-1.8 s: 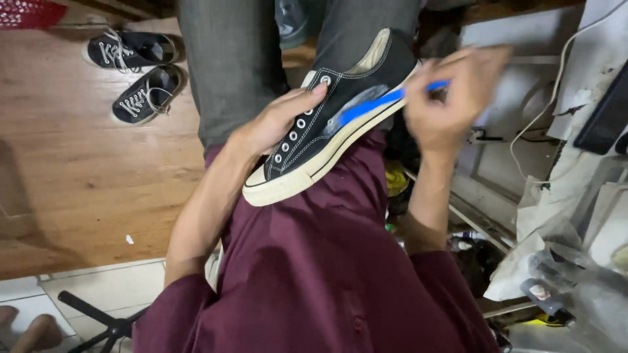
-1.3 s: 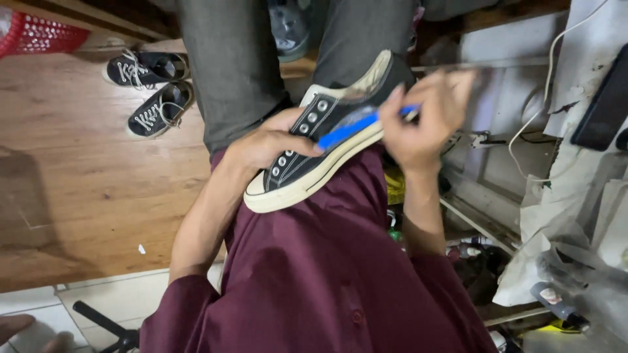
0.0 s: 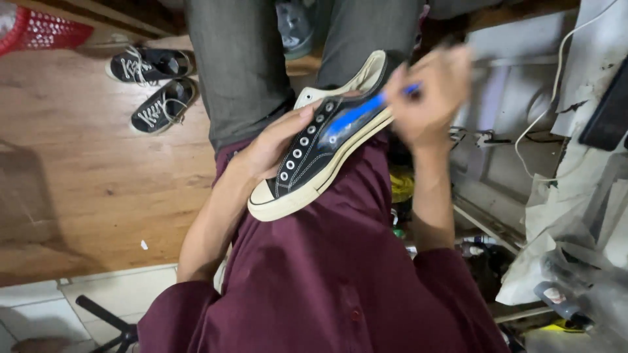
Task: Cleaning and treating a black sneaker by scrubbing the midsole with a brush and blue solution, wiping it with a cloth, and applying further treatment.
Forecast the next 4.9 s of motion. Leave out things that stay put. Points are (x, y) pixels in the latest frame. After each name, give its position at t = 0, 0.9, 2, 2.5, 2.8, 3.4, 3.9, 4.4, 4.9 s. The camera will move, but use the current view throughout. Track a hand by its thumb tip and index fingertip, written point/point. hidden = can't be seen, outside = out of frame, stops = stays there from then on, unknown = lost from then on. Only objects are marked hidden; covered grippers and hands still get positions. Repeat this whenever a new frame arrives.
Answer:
black low-top sneaker without laces: (322, 145) (318, 142) (314, 143) (314, 143) (312, 164) (321, 141) (316, 144) (321, 148) (327, 149)
blue toothbrush: (371, 107) (369, 105) (338, 124) (379, 78) (428, 39) hidden outside hidden outside
left hand: (317, 111)/(354, 98) (295, 86)/(355, 90) (286, 82)/(349, 83) (304, 86)/(334, 71) (282, 93)/(337, 105) (280, 100)/(344, 102) (284, 105)/(328, 109) (290, 102)/(341, 99) (298, 108)/(342, 101)
right hand: (404, 64)/(410, 89) (404, 71)/(408, 93) (366, 83)/(379, 109) (421, 35)/(429, 65) outside/(501, 27) unknown

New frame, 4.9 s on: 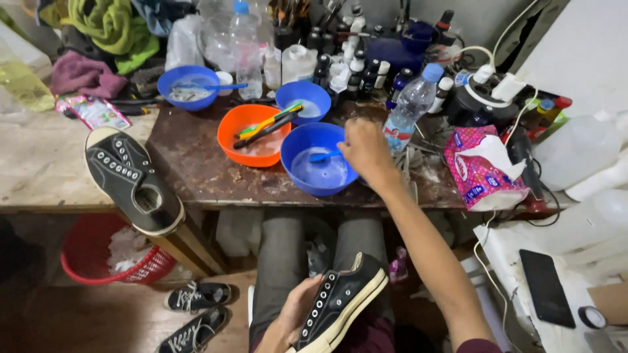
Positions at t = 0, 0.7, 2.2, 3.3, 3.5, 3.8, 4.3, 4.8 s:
black low-top sneaker without laces: (341, 304) (332, 310) (335, 297) (338, 309) (336, 310) (332, 310) stops
blue toothbrush: (329, 155) (344, 151) (376, 280) (381, 278) (363, 288) (349, 288) (336, 295) (348, 270)
left hand: (324, 276)/(347, 275) (328, 278)/(341, 281) (334, 274)/(342, 281) (327, 281)/(343, 290) (323, 283)/(345, 283) (323, 284)/(348, 284) (312, 274)/(350, 280) (304, 273)/(348, 281)
right hand: (339, 145)/(351, 144) (355, 144)/(367, 146) (391, 257)/(397, 274) (393, 255)/(402, 271) (373, 259)/(384, 275) (358, 256)/(369, 268) (343, 264)/(355, 273) (356, 240)/(368, 251)

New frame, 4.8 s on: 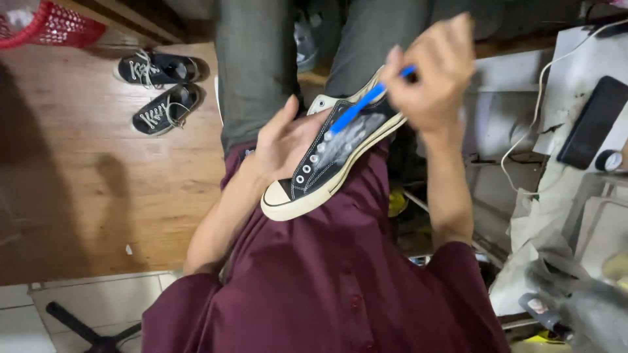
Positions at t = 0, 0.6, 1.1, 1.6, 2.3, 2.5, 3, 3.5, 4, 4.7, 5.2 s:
black low-top sneaker without laces: (334, 152) (336, 150) (338, 152) (338, 155) (336, 150) (334, 152) (332, 153) (345, 148) (349, 148) (339, 142) (333, 145)
blue toothbrush: (369, 98) (372, 101) (374, 104) (370, 115) (387, 88) (354, 119) (344, 145) (402, 120) (406, 117) (388, 119) (337, 151)
left hand: (296, 99)/(365, 114) (295, 102)/(364, 107) (299, 110)/(362, 115) (312, 123)/(370, 108) (296, 131)/(351, 103) (293, 123)/(357, 99) (298, 130)/(362, 103) (312, 133)/(365, 99) (360, 119)/(368, 110) (346, 102)/(353, 115) (318, 91)/(359, 107)
right hand: (398, 43)/(415, 70) (405, 52)/(415, 79) (417, 55)/(424, 86) (403, 60)/(417, 92) (432, 52)/(441, 81) (391, 75)/(400, 103) (387, 101)/(388, 128) (442, 91)/(445, 117) (447, 90)/(447, 117) (427, 89)/(428, 113) (370, 114)/(376, 137)

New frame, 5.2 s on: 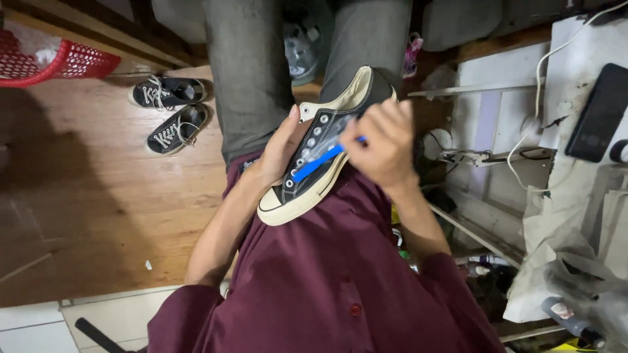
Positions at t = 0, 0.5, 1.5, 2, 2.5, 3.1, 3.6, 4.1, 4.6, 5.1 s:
black low-top sneaker without laces: (322, 152) (329, 149) (328, 149) (327, 149) (326, 148) (328, 146) (327, 143) (309, 130) (299, 131) (297, 137)
blue toothbrush: (327, 157) (384, 128) (392, 104) (381, 101) (339, 123) (342, 128) (429, 108) (415, 59) outside outside
left hand: (301, 101)/(346, 114) (339, 116)/(339, 123) (323, 111)/(348, 114) (321, 102)/(346, 111) (308, 88)/(345, 95) (290, 84)/(352, 96) (318, 82)/(347, 94) (278, 77)/(319, 90) (275, 77)/(310, 84) (266, 80)/(314, 105)
right hand: (356, 119)/(363, 141) (419, 94)/(421, 121) (429, 76)/(434, 98) (417, 68)/(421, 94) (378, 95)/(382, 119) (383, 112)/(382, 132) (450, 86)/(444, 104) (475, 45)/(440, 58) outside outside

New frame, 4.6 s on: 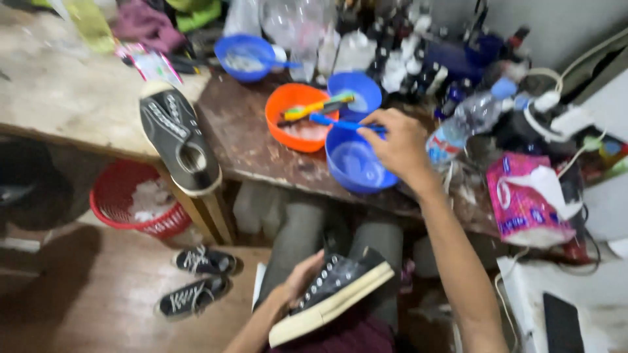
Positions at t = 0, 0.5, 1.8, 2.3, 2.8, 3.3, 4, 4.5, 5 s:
black low-top sneaker without laces: (332, 292) (334, 292) (331, 295) (335, 295) (337, 290) (339, 295) (350, 297) (353, 301) (347, 306)
blue toothbrush: (345, 125) (304, 120) (377, 140) (376, 159) (394, 154) (413, 258) (380, 291) (382, 289) (393, 280)
left hand: (325, 253)/(345, 262) (323, 251)/(349, 272) (324, 253)/(347, 269) (325, 253)/(352, 270) (323, 253)/(350, 265) (314, 264)/(343, 274) (355, 274)/(358, 291) (357, 281)/(359, 301) (356, 290)/(361, 302)
right hand: (360, 128)/(362, 126) (326, 121)/(329, 115) (391, 143)/(390, 143) (394, 161)/(394, 159) (408, 164)/(412, 158) (425, 245)/(431, 261) (398, 270)/(403, 277) (402, 270)/(405, 278) (414, 262)/(418, 270)

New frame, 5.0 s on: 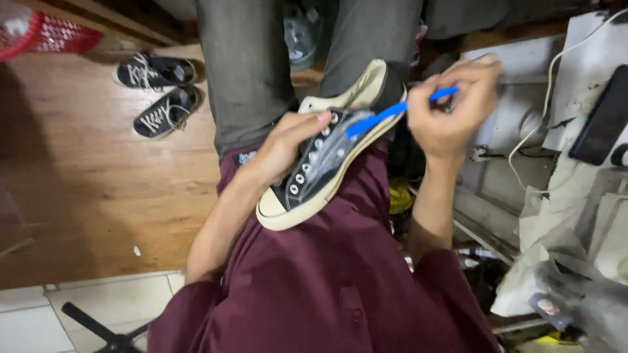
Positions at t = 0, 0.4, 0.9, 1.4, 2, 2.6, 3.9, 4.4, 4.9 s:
black low-top sneaker without laces: (327, 154) (319, 156) (320, 156) (318, 163) (322, 161) (325, 158) (325, 147) stops
blue toothbrush: (398, 109) (338, 144) (364, 104) (342, 136) (366, 112) (377, 115) (409, 94) (391, 99) (393, 92)
left hand: (337, 132)/(347, 143) (338, 119)/(348, 125) (325, 118)/(330, 134) (331, 117)/(336, 123) (326, 105)/(331, 119) (342, 108)/(347, 104) (317, 98)/(320, 114) (322, 101)/(316, 117) (323, 101)/(311, 117)
right hand: (440, 71)/(447, 88) (371, 98)/(370, 115) (397, 63)/(407, 82) (376, 98)/(381, 119) (406, 74)/(409, 103) (422, 84)/(421, 113) (444, 74)/(450, 84) (425, 65)/(433, 84) (436, 64)/(440, 78)

